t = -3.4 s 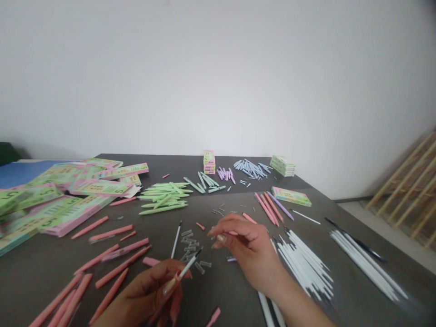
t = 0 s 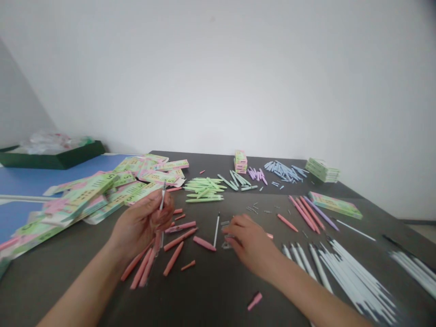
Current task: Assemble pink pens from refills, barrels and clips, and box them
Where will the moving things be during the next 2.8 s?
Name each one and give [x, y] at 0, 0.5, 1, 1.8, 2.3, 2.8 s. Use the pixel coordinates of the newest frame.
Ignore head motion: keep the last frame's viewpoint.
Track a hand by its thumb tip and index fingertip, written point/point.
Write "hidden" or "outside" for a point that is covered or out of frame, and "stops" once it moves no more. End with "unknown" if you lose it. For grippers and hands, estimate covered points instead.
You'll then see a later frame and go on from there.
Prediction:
white pen refill: [163, 197] [165, 205] [176, 211] [214, 235] [165, 205] [161, 200]
pink rear pen barrel with clip: [158, 242] [155, 245] [161, 251] [156, 247] [153, 244] [148, 242]
pink pen with clear clip: [180, 239] [177, 240] [208, 224] [242, 226] [205, 267] [200, 286]
left hand: [166, 196]/[167, 209] [162, 190]/[171, 212] [181, 206]/[180, 223] [213, 242]/[210, 258] [169, 203]/[170, 213] [166, 198]/[165, 214]
right hand: [229, 237]/[222, 236] [186, 236]/[183, 237] [215, 221]/[211, 222] [247, 229]/[245, 224] [220, 274]/[208, 263] [193, 320]/[189, 308]

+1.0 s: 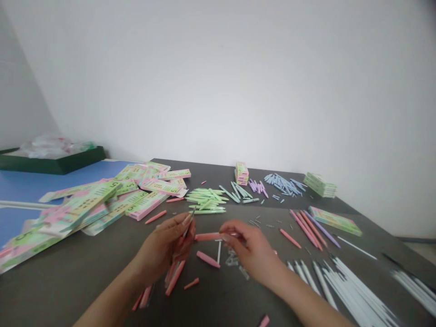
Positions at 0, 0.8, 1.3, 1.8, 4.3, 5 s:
white pen refill: [189, 223] [224, 249] [180, 217] [175, 212] hidden hidden
pink rear pen barrel with clip: [174, 265] [171, 260] [169, 257] [162, 255] [213, 276] [213, 275]
pink tapered front pen barrel: [176, 277] [176, 277] [176, 277] [176, 277] [223, 272] [222, 269]
pink pen with clear clip: [217, 237] [254, 240] [215, 283] [203, 307] [208, 306] [208, 306]
left hand: [193, 218]/[192, 236] [225, 257]/[220, 274] [184, 215]/[183, 225] [180, 210]/[178, 226] [208, 253]/[226, 239] [212, 254]/[225, 235]
right hand: [224, 235]/[219, 236] [258, 244]/[256, 239] [230, 292]/[217, 280] outside [223, 263]/[225, 276] [218, 268]/[219, 277]

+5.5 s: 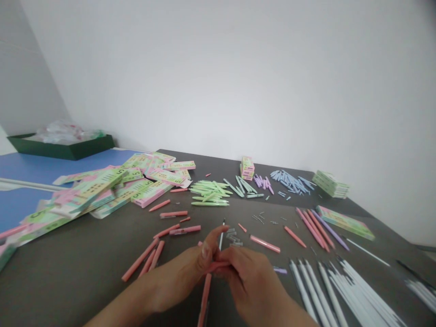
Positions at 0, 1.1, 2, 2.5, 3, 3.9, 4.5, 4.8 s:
pink rear pen barrel with clip: [211, 267] [190, 223] [190, 224] [195, 226] [199, 228] [52, 314] [88, 301] [93, 298]
pink tapered front pen barrel: [223, 263] [231, 235] [224, 260] [227, 261] [224, 256] [104, 247] [131, 248] [136, 248]
left hand: [211, 246]/[227, 230] [205, 223]/[204, 210] [196, 212]/[188, 232] unknown
right hand: [220, 267]/[211, 270] [234, 242]/[229, 243] [217, 257]/[208, 283] [216, 258]/[205, 278] [210, 272]/[208, 274] outside/[188, 314] outside/[197, 305] [235, 288]/[211, 270]

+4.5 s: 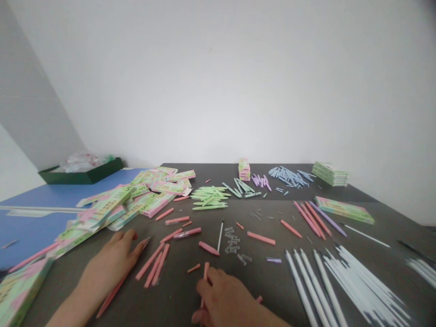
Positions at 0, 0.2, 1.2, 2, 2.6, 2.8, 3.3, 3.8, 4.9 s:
pink rear pen barrel with clip: [111, 296] [116, 290] [133, 268] stops
pink tapered front pen barrel: [140, 250] [141, 249] [150, 245] stops
pink pen with clear clip: [204, 285] [205, 292] [203, 288] [217, 282] stops
small pink pen plunger: [259, 300] [259, 300] [259, 300] [254, 302] [253, 246] [252, 232] [272, 196] [261, 212] [238, 227]
right hand: [197, 321]/[198, 295] [228, 276]/[207, 263] [251, 237]/[247, 238] [266, 314]/[258, 299] [258, 282]/[251, 280] [265, 248]/[259, 247] [274, 200]/[271, 204] [264, 212]/[259, 213] [244, 224]/[238, 224]

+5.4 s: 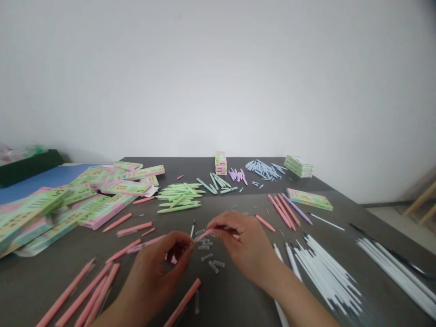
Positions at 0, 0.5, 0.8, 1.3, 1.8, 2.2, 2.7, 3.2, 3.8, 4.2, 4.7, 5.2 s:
small pink pen plunger: [204, 234] [204, 235] [204, 234] [199, 238] [196, 242] [197, 242] [225, 220] [226, 224] [225, 227] [219, 237] [209, 236] [208, 237]
small clear plastic sleeve: [195, 241] [194, 241] [194, 240] [193, 241] [191, 244] [192, 244] [195, 254] hidden hidden hidden hidden hidden
small clear plastic sleeve: hidden hidden hidden hidden hidden hidden hidden hidden hidden [211, 243] [202, 243] [201, 241]
left hand: [193, 247]/[193, 252] [192, 250]/[195, 251] [190, 248]/[194, 249] [187, 248]/[194, 250] [184, 251]/[192, 250] [184, 253]/[193, 252] [192, 257]/[197, 261] [199, 267]/[202, 273] [214, 268]/[219, 276] [203, 256]/[209, 257] [205, 250]/[204, 247] [204, 251]/[203, 249]
right hand: [216, 230]/[206, 234] [216, 228]/[206, 233] [213, 230]/[205, 232] [204, 237]/[198, 239] [201, 239]/[196, 244] [202, 239]/[198, 247] [231, 216]/[227, 225] [232, 219]/[229, 226] [231, 223]/[226, 229] [222, 235]/[217, 238] [216, 232]/[210, 234] [216, 231]/[208, 237]

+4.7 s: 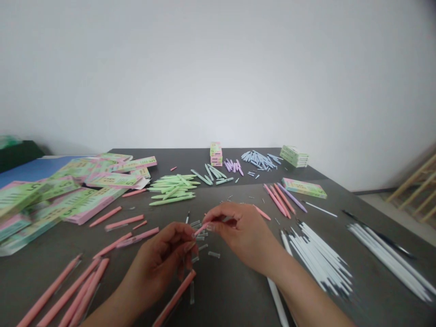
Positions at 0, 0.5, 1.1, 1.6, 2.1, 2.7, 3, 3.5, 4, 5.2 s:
small pink pen plunger: [202, 229] [201, 229] [198, 229] [194, 237] [195, 238] [196, 239] [204, 230] [222, 231] [222, 236] [224, 237]
small clear plastic sleeve: [195, 235] [194, 234] [190, 233] [189, 241] [190, 242] [192, 243] [192, 240] [189, 258] [193, 256] [191, 259]
left hand: [197, 243]/[197, 240] [197, 244]/[196, 242] [194, 241]/[195, 241] [189, 249]/[189, 250] [186, 251]/[189, 254] [184, 255]/[190, 257] [187, 248]/[192, 245] [178, 256]/[184, 264] [184, 255]/[188, 264] [178, 249]/[184, 257]
right hand: [209, 224]/[202, 226] [209, 223]/[201, 229] [210, 224]/[198, 231] [201, 234]/[193, 238] [200, 236]/[195, 242] [201, 235]/[199, 245] [209, 223]/[209, 236] [222, 224]/[223, 234] [230, 231]/[224, 236] [230, 230]/[227, 237]

